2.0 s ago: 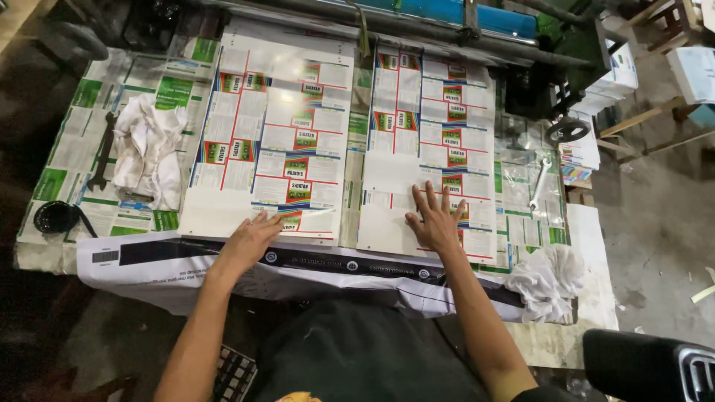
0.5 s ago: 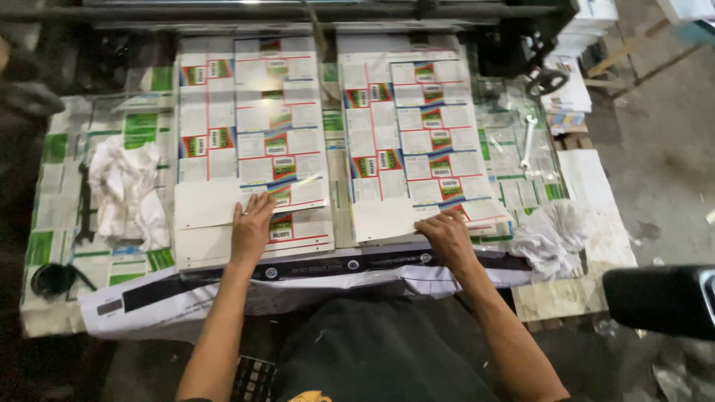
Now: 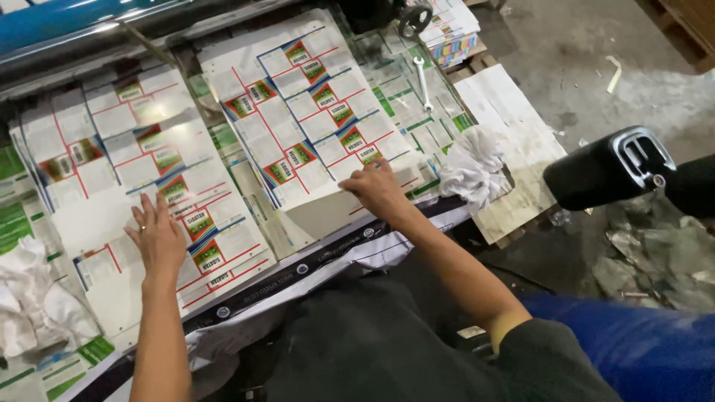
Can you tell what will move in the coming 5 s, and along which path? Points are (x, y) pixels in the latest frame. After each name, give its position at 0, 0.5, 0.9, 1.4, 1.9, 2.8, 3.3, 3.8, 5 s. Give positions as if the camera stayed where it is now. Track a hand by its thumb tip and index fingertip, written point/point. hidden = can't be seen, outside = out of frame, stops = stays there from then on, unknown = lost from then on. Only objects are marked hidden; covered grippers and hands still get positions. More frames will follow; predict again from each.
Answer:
printed label sheet: (117, 145) (22, 140) (22, 140) (22, 140) hidden hidden hidden hidden hidden
printed label sheet: (190, 255) (190, 255) (190, 255) (113, 225) (96, 235) (110, 205) (106, 167) (101, 129) hidden
printed label sheet: (307, 112) (273, 134) (257, 145) (233, 134) (175, 106) (175, 106) hidden hidden hidden
printed label sheet: hidden hidden hidden (265, 241) (265, 241) (262, 167) (210, 153) (262, 156) (259, 89)
left hand: (177, 221)/(165, 197) (242, 286)/(208, 261) (234, 298)/(216, 268) (220, 286)/(217, 276) (202, 278)/(188, 277) (208, 266)/(204, 242) (182, 218)/(183, 198) (200, 221)/(181, 195) (159, 274)/(145, 249)
right hand: (352, 191)/(344, 188) (350, 233)/(341, 206) (337, 219)/(332, 185) (322, 193)/(316, 158) (315, 181)/(310, 147) (359, 219)/(342, 210) (352, 188)/(337, 177) (349, 245)/(340, 217) (311, 187)/(304, 151)

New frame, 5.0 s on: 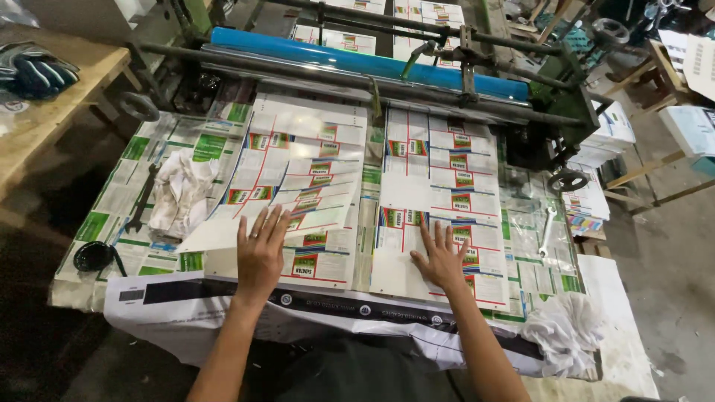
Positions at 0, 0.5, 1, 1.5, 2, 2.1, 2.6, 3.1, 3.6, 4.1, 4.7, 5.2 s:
printed label sheet: (285, 179) (297, 179) (301, 161) (300, 106) (300, 106) (300, 106) (300, 106) hidden hidden hidden hidden hidden
printed label sheet: hidden hidden (285, 235) (285, 235) (285, 235) (285, 235) (285, 182) (291, 178) (300, 180) (315, 157) (308, 108) (308, 108)
printed label sheet: (441, 168) (441, 134) (441, 134) hidden hidden hidden hidden hidden hidden hidden hidden hidden
printed label sheet: (438, 259) (439, 228) (442, 197) (435, 209) (436, 200) (436, 200) (432, 167) (437, 136) (437, 136) (437, 136) hidden hidden
printed label sheet: hidden hidden hidden hidden hidden hidden (436, 257) (436, 257) (438, 223) (446, 203) (448, 202) (438, 207)
left hand: (284, 242)/(291, 220) (300, 267)/(307, 244) (304, 236)/(311, 214) (316, 230)/(315, 208) (301, 292)/(304, 256) (299, 292)/(304, 257) (294, 273)/(301, 253) (293, 271)/(300, 250) (299, 259)/(305, 239) (308, 228)/(316, 208) (318, 239)/(317, 216) (298, 289)/(302, 259)
right hand: (411, 256)/(423, 227) (429, 301)/(418, 275) (449, 273)/(444, 260) (413, 314)/(416, 286) (407, 286)/(418, 257) (408, 282)/(419, 254) (408, 254)/(420, 226) (405, 284)/(416, 250) (433, 296)/(421, 280) (434, 279)/(435, 276) (430, 281)/(428, 265) (404, 300)/(413, 270)

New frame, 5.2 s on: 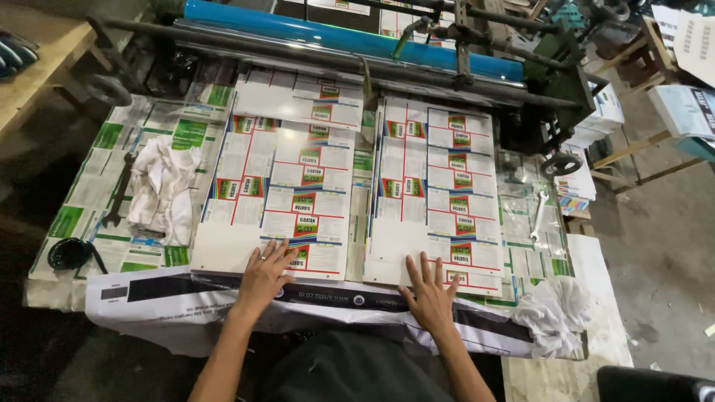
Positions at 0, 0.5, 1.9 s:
printed label sheet: (279, 195) (283, 181) (286, 161)
printed label sheet: (436, 194) (436, 164) (439, 106)
left hand: (292, 280)/(295, 249) (289, 267)/(291, 258) (276, 214)/(282, 209)
right hand: (400, 287)/(409, 257) (402, 249)/(410, 222) (414, 267)/(428, 233)

